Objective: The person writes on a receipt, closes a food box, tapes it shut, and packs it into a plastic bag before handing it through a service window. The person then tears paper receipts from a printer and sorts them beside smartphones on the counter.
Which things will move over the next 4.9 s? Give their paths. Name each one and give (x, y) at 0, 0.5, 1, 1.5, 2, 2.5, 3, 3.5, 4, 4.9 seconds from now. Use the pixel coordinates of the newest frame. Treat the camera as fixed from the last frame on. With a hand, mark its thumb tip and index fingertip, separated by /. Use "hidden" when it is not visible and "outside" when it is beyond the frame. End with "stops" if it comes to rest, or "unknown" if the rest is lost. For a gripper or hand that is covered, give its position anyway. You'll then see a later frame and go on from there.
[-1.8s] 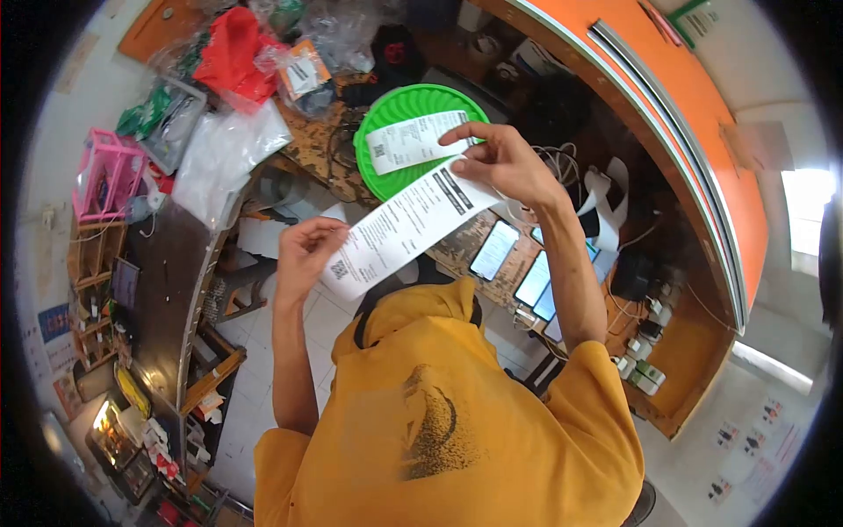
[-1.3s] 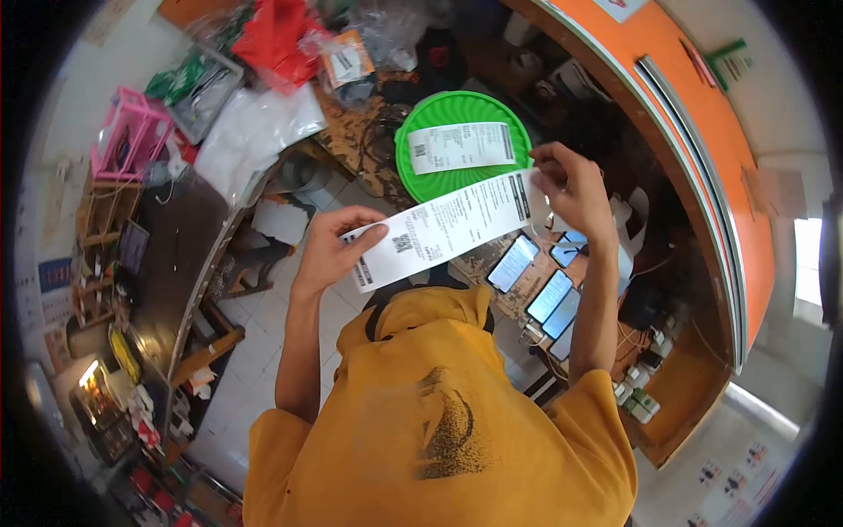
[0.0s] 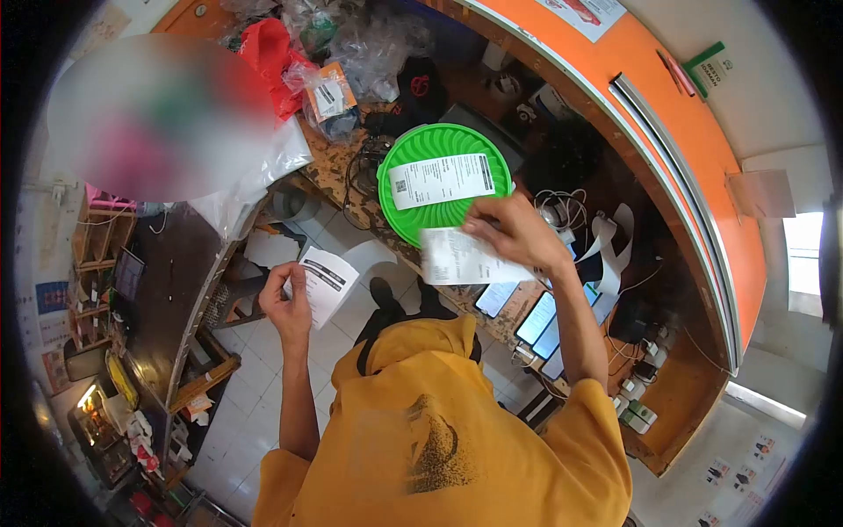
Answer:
white printed receipt: (474, 258) (447, 177) (447, 177) (447, 177) (447, 177) (447, 177) (447, 177) (447, 177) (447, 177) hidden
white printed receipt: (325, 283) (348, 289) (421, 252) (403, 309) (477, 268) (590, 219) (480, 244) (464, 239) (469, 254) (464, 183)
white printed receipt: hidden hidden (338, 300) (349, 245) (374, 286) (325, 307) (404, 310) (393, 321) (399, 334) (454, 299)
left hand: (301, 266)/(300, 271) (328, 272)/(324, 270) (351, 265)/(351, 262) (370, 273)/(368, 270) (345, 259)/(341, 259) (290, 279)/(287, 267) (414, 259)/(415, 247) (394, 264)/(397, 264) (402, 283)/(401, 283) (448, 279)/(448, 256)
right hand: (467, 227)/(471, 225) (394, 209)/(395, 176) (477, 214)/(476, 177) (386, 273)/(390, 269) (488, 243)/(495, 252) (608, 214)/(604, 209) (502, 224)/(493, 210) (519, 196)/(504, 180) (525, 216)/(513, 204) (485, 269)/(476, 230)

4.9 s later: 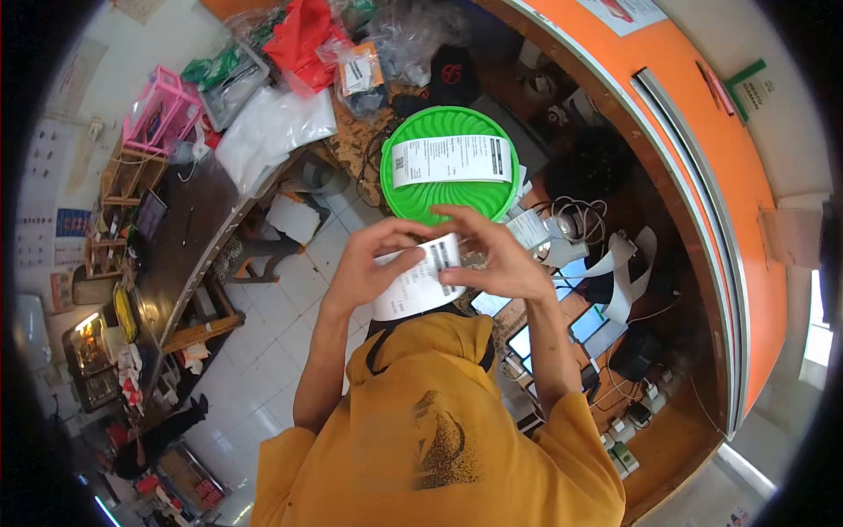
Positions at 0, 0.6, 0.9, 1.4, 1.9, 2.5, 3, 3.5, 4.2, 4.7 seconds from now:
white printed receipt: (418, 278) (465, 260) (433, 293) (441, 303) (494, 274) (465, 279) (460, 256) (428, 193) (451, 162) (451, 162)
white printed receipt: hidden (363, 297) (385, 294) (402, 298) (384, 283) (382, 298) (381, 311) (358, 279) (438, 276) (464, 261)
left hand: (416, 255)/(420, 232) (374, 269)/(373, 264) (392, 278)/(389, 269) (406, 276)/(403, 273) (354, 269)/(352, 262) (426, 287)/(418, 281) (413, 267)/(405, 269) (363, 236)/(356, 231) (422, 272)/(423, 238) (422, 269)/(419, 235)
right hand: (457, 252)/(455, 209) (511, 222)/(514, 189) (425, 275)/(429, 270) (422, 274)/(419, 274) (511, 244)/(518, 255) (499, 255)/(492, 230) (517, 220)/(510, 202) (489, 163)/(485, 147) (458, 262)/(450, 211) (520, 226)/(516, 203)

